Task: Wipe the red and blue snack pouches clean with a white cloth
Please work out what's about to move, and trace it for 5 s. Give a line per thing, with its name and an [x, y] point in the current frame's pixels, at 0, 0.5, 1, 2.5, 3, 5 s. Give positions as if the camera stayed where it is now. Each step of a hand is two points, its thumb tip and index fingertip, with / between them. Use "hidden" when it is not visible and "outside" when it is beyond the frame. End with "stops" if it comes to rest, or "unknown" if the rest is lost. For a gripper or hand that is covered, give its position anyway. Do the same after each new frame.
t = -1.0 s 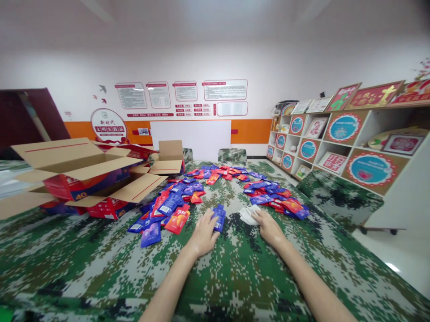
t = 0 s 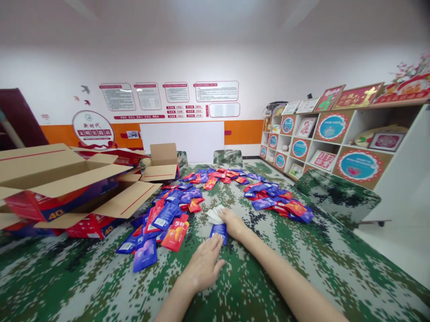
white cloth: [216, 215] [214, 231] [217, 212] [281, 231] [276, 225] hidden
blue snack pouch: [218, 233] [220, 224] [219, 232] [267, 186] [268, 187] hidden
left hand: [224, 262]/[226, 240] [224, 263]/[226, 243] [224, 262]/[226, 239] [273, 197]/[286, 192] [276, 202]/[283, 193] [211, 184]/[203, 174]
right hand: [226, 222]/[218, 214] [229, 237]/[215, 225] [227, 219]/[218, 210] [298, 246]/[282, 228] [291, 234]/[276, 222] [229, 173]/[236, 170]

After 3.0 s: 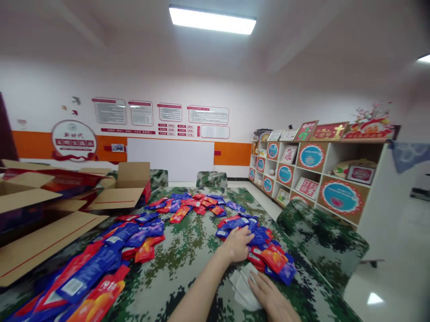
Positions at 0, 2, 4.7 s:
bunch of red and blue snack pouches: [195, 207] [191, 204] [181, 262]
left hand: [246, 249]/[256, 236] [178, 216]/[172, 201] [185, 236]/[187, 225]
right hand: [264, 304]/[246, 281] [203, 201]/[212, 197] [201, 218]/[203, 212]

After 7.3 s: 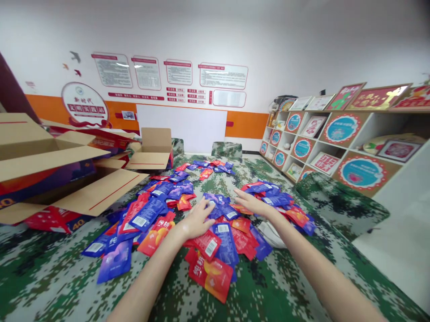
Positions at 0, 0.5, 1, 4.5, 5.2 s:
red snack pouch: [211, 275] [217, 265] [214, 259] hidden hidden
bunch of mostly blue snack pouches: [207, 167] [207, 167] [207, 167] [216, 179] [216, 178]
left hand: [215, 222]/[218, 207] [217, 299]/[224, 243] [211, 252]/[215, 219] [219, 200]/[219, 194] [218, 186]/[212, 175]
right hand: [231, 201]/[228, 193] [231, 222]/[234, 211] [235, 213]/[235, 203] [222, 190]/[218, 187] [223, 176]/[222, 171]

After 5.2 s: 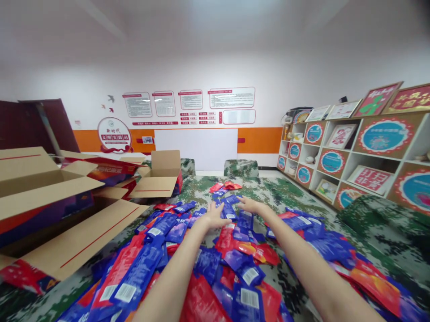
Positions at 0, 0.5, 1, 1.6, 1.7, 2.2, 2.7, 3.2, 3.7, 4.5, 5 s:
bunch of mostly blue snack pouches: [230, 210] [233, 219] [236, 237] [236, 245] stops
left hand: [233, 222]/[224, 205] [232, 226]/[228, 217] [229, 239]/[228, 231] outside outside outside outside outside outside outside outside
right hand: [239, 206]/[237, 198] [235, 213]/[232, 210] [244, 229]/[240, 224] outside/[344, 281] outside/[354, 309] outside outside outside outside outside outside

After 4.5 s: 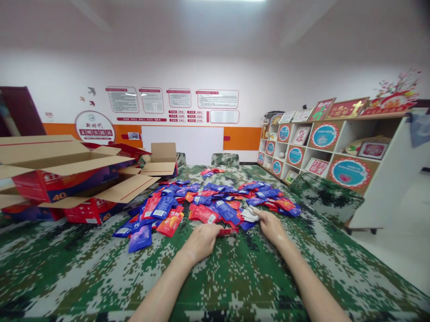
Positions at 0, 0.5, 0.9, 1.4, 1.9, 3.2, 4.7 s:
white cloth: [250, 214] [251, 214] [254, 215] [255, 214] [253, 213] [213, 213] [220, 203]
red snack pouch: [225, 232] [226, 237] [225, 240] [237, 248] [224, 235] [220, 231] [221, 225]
left hand: [218, 235]/[225, 230] [219, 238]/[226, 231] [208, 251]/[219, 245] [245, 264]/[252, 240] [233, 243]/[230, 223] [220, 243]/[219, 244] [227, 239]/[223, 233]
right hand: [264, 220]/[253, 211] [264, 220]/[253, 211] [264, 221]/[253, 211] [264, 221]/[253, 212] [264, 221]/[253, 212] [219, 228]/[211, 221] [231, 209]/[221, 201]

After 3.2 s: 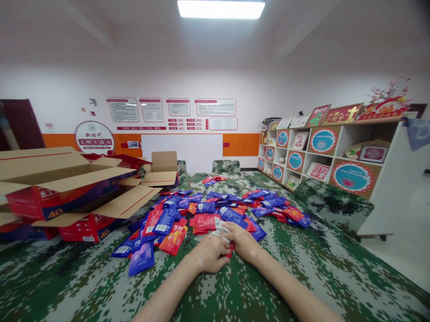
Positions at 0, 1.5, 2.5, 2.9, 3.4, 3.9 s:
white cloth: [222, 230] [227, 217] [248, 226] [222, 241] [218, 229] [220, 238]
left hand: [229, 262]/[228, 263] [235, 257]/[231, 249] [221, 246]/[224, 237] [231, 271]/[236, 252] stops
right hand: [226, 244]/[217, 236] [238, 222]/[226, 213] [253, 228]/[249, 213] [236, 243]/[223, 234] [228, 231]/[217, 223] [229, 248]/[216, 236]

